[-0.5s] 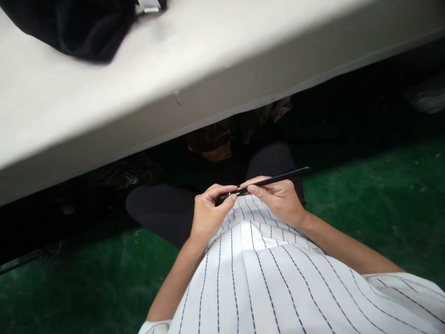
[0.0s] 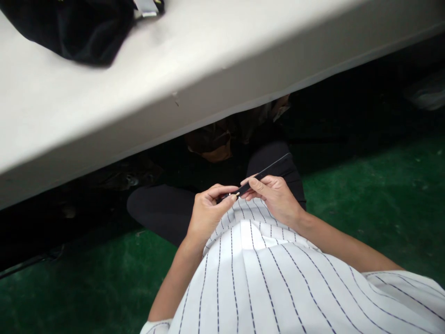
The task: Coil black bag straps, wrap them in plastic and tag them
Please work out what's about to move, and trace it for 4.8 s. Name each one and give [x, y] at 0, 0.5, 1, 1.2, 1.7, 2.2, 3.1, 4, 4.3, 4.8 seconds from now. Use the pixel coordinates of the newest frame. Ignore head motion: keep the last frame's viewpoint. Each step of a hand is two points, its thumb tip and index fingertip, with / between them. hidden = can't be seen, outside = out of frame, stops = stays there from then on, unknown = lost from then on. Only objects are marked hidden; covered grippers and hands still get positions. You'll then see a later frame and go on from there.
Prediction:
black strap with gold buckle: [241, 191] [242, 193] [241, 189] [240, 189] [240, 192] [236, 195] [244, 182] [240, 190] [241, 186] [232, 192]
left hand: [236, 196]/[238, 190] [237, 198]/[239, 191] [235, 193]/[237, 189] [236, 190]/[238, 187] [236, 190]/[237, 185] [234, 191]/[233, 189] [240, 187]/[242, 183] [236, 189]/[235, 184] [237, 185]/[234, 176] [230, 185]/[232, 178]
right hand: [249, 180]/[242, 184] [252, 181]/[243, 185] [250, 187]/[244, 185] [247, 191]/[242, 186] [246, 200]/[241, 191] [244, 210]/[238, 200] [251, 173]/[252, 180] [241, 193]/[238, 188] [242, 189]/[239, 185] [242, 202]/[229, 200]

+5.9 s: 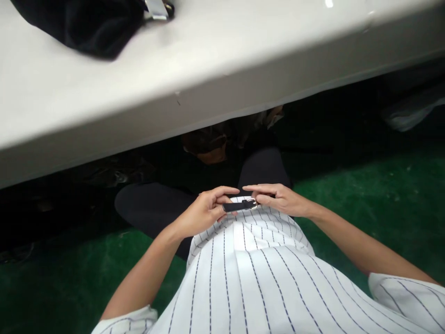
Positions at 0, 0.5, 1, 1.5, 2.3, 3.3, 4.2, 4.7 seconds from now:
black strap with gold buckle: [245, 204] [239, 209] [242, 212] [234, 223] [240, 220] [240, 222] [239, 220] [240, 218]
left hand: [232, 210]/[241, 193] [244, 219]/[241, 206] [246, 223]/[248, 212] [241, 232]/[243, 224] [237, 229]/[239, 222] [230, 228]/[237, 221] [238, 226]/[240, 220] [238, 225]/[239, 218]
right hand: [257, 197]/[245, 190] [247, 220]/[245, 214] [247, 209]/[251, 218] [238, 218]/[250, 224] [246, 217]/[247, 219] [252, 218]/[265, 219] [244, 216]/[251, 218] [247, 214]/[245, 216]

